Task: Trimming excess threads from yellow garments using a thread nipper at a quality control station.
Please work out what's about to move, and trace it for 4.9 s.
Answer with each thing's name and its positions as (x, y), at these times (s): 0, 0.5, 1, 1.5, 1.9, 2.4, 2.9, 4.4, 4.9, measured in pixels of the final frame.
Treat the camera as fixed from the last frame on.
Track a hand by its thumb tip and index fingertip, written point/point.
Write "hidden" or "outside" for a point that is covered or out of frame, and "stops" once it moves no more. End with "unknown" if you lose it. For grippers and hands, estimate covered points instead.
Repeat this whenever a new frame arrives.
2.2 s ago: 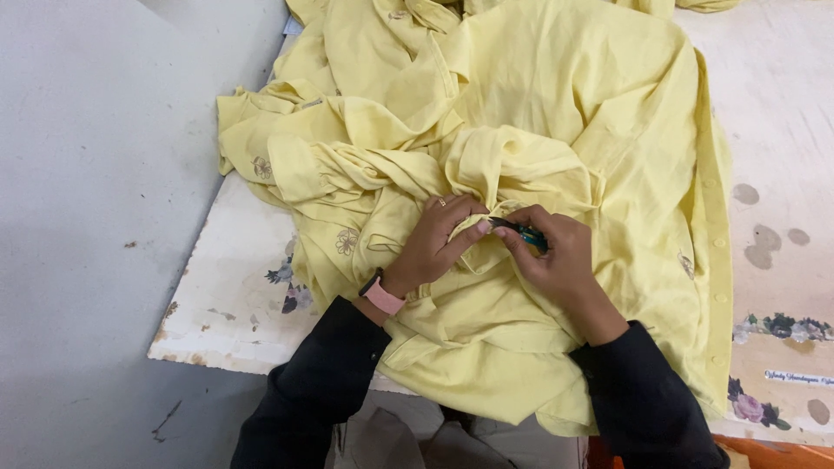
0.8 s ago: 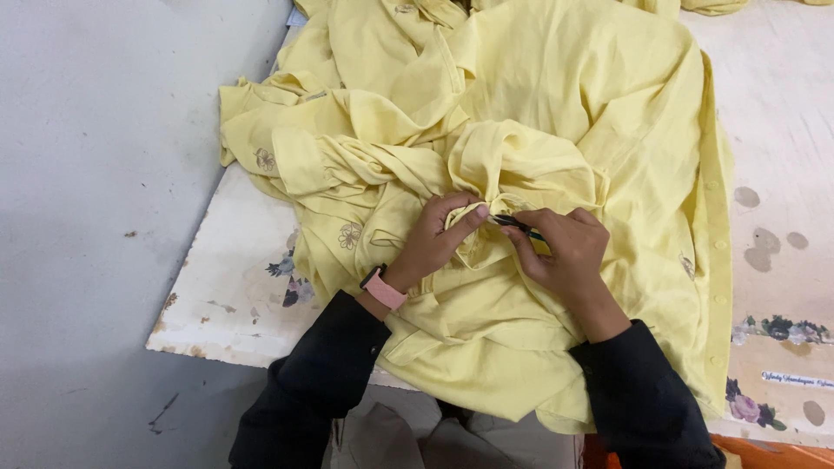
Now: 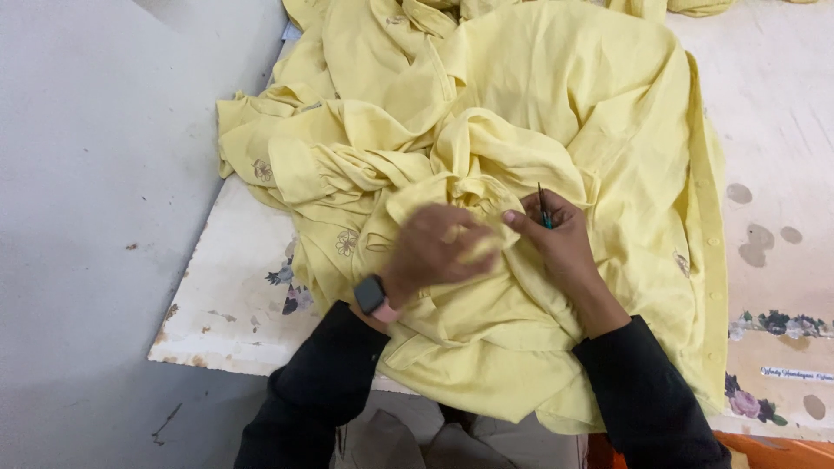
black and teal thread nipper: (545, 211) (529, 215) (534, 219) (522, 222) (529, 228) (516, 253) (538, 244) (500, 238) (504, 239)
left hand: (497, 245)/(485, 217) (473, 199)/(477, 199) (475, 216)/(481, 226) (475, 221)/(483, 232) (426, 188)/(431, 177) (466, 202)/(441, 162) (457, 198)/(433, 158) (455, 200)/(433, 159) (439, 191)/(425, 160)
right hand: (506, 211)/(517, 208) (506, 212)/(525, 192) (511, 212)/(522, 201) (501, 219)/(513, 209) (495, 224)/(514, 207) (489, 241)/(489, 236) (512, 225)/(520, 227) (480, 240)/(482, 226) (484, 239)/(488, 227)

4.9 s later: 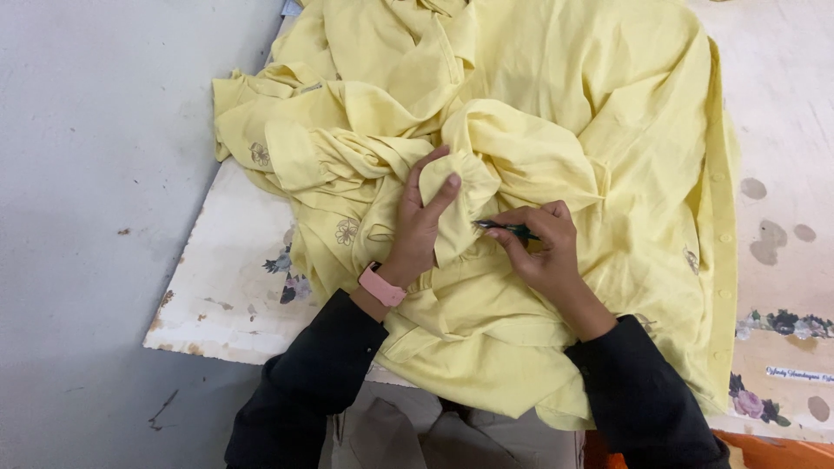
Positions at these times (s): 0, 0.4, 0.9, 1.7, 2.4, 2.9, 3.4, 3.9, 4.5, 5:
black and teal thread nipper: (509, 229) (531, 218) (529, 220) (577, 201) (590, 200) (542, 219) (521, 226) (520, 224) (522, 219) (588, 200)
left hand: (443, 178)/(428, 145) (479, 207)/(474, 207) (478, 215)/(486, 220) (467, 190)/(460, 171) (492, 211)/(496, 197) (489, 215)/(498, 206) (477, 201)/(487, 200) (479, 205)/(490, 205) (482, 203)/(491, 197) (519, 267)/(479, 182)
right hand: (488, 229)/(493, 217) (506, 213)/(518, 200) (504, 215)/(513, 203) (537, 197)/(545, 187) (552, 181)/(556, 179) (502, 208)/(527, 184) (494, 222)/(508, 210) (494, 223)/(506, 210) (496, 217)/(513, 206) (560, 179)/(574, 185)

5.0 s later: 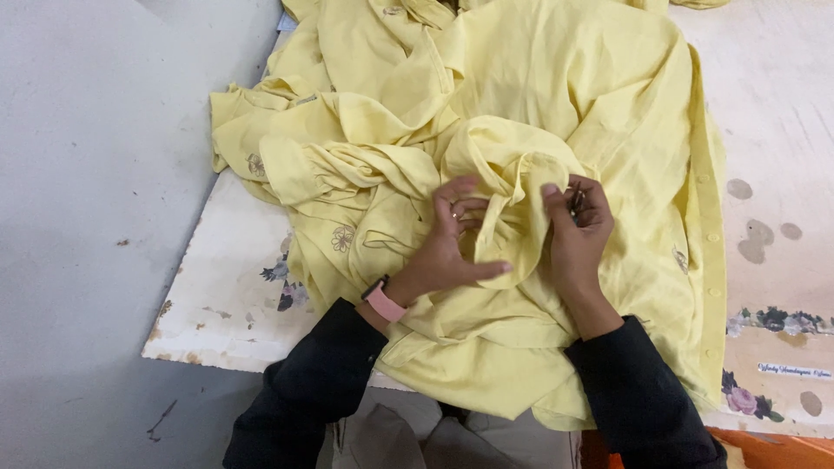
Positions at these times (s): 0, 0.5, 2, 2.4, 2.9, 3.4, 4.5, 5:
black and teal thread nipper: (576, 205) (579, 223) (506, 268) (508, 265) (512, 252) (504, 257) (768, 380) (740, 367)
yellow button-up shirt: (550, 211) (545, 213) (549, 213) (552, 213) (548, 213) (546, 218) (565, 242) (557, 250)
left hand: (511, 271)/(470, 189) (493, 232)/(461, 192) (489, 213)/(496, 220) (492, 236)/(495, 226) (483, 234)/(492, 224) (482, 231)/(479, 241) (282, 173)/(261, 153) (333, 290)/(341, 283)
right hand: (549, 185)/(562, 190) (557, 182)/(575, 191) (509, 236)/(493, 230) (514, 236)/(501, 230) (512, 247)/(496, 207) (481, 256)/(470, 224) (726, 363)/(741, 324) (703, 345)/(711, 333)

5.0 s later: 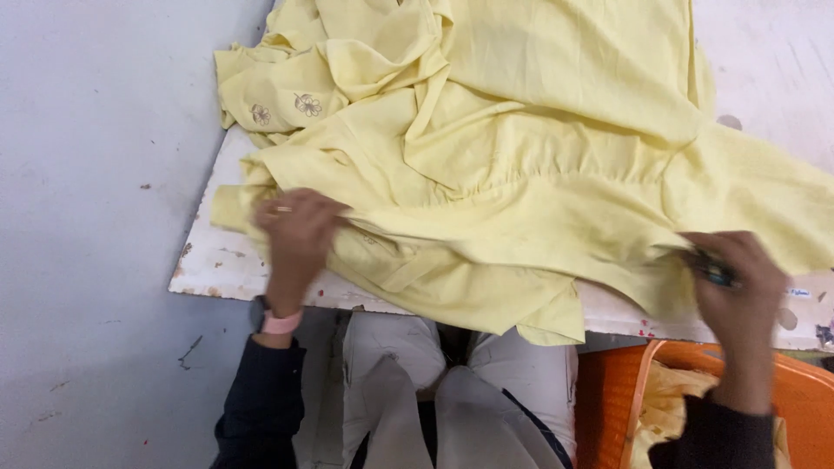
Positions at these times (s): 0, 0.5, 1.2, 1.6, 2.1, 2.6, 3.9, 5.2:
black and teal thread nipper: (711, 270) (661, 318) (531, 279) (530, 280) (528, 279) (523, 273) (495, 257) (498, 258)
yellow button-up shirt: (541, 169) (535, 180) (538, 183) (536, 187) (535, 185) (531, 187) (506, 181) (522, 184)
left hand: (338, 217)/(344, 210) (365, 232)/(388, 213) (473, 241)/(468, 237) (463, 220)/(461, 223) (476, 244)/(464, 240) (473, 233)/(459, 234) (282, 335)/(261, 319) (443, 259)/(437, 249)
right hand: (679, 254)/(686, 241) (605, 324)/(594, 300) (510, 273)/(509, 261) (506, 273)/(509, 258) (506, 272)/(509, 260) (497, 281)/(504, 254) (477, 253)/(494, 247) (479, 262)/(499, 250)

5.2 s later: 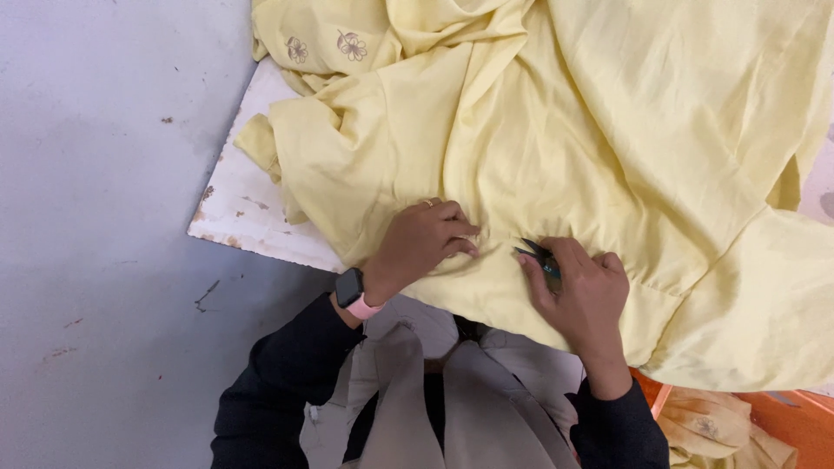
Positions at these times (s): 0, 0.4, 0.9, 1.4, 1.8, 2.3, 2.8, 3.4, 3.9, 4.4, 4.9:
black and teal thread nipper: (542, 258) (544, 259) (544, 260) (543, 260) (542, 262) (541, 264) (511, 264) (501, 266) (516, 273) (477, 263) (458, 255)
left hand: (478, 248)/(473, 235) (454, 212)/(454, 217) (469, 234)/(471, 245) (334, 230)/(345, 236) (286, 328)/(274, 289) (472, 254)/(468, 240) (459, 231)/(454, 230) (441, 226)/(441, 232) (438, 229)/(437, 232) (428, 232)/(428, 237) (428, 236)/(427, 240)
right hand: (520, 259)/(544, 249) (519, 257)/(541, 248) (521, 258)/(543, 249) (519, 259)/(540, 253) (520, 258)/(541, 254) (516, 265)/(539, 255) (488, 264)/(514, 252) (478, 266)/(506, 251) (492, 275)/(519, 263) (461, 264)/(481, 254) (451, 256)/(468, 248)

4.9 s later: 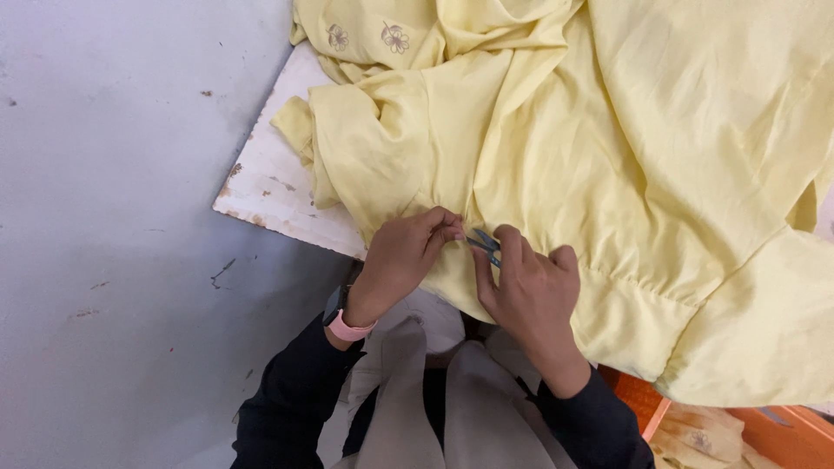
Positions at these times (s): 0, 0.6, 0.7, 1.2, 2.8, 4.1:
black and teal thread nipper: (489, 248) (510, 261) (520, 269) (518, 265) hidden (616, 159)
yellow button-up shirt: (612, 182) (609, 181) (609, 182) (609, 181) (638, 202) (609, 177)
left hand: (461, 226)/(458, 231) (415, 211)/(420, 216) (416, 214)/(419, 218) (401, 202)/(404, 204) (352, 154)/(366, 147) (539, 142)/(538, 139)
right hand: (481, 248)/(500, 241) (491, 259)/(516, 246) (497, 266)/(522, 253) (498, 265)/(521, 256) outside (595, 165)/(608, 146)

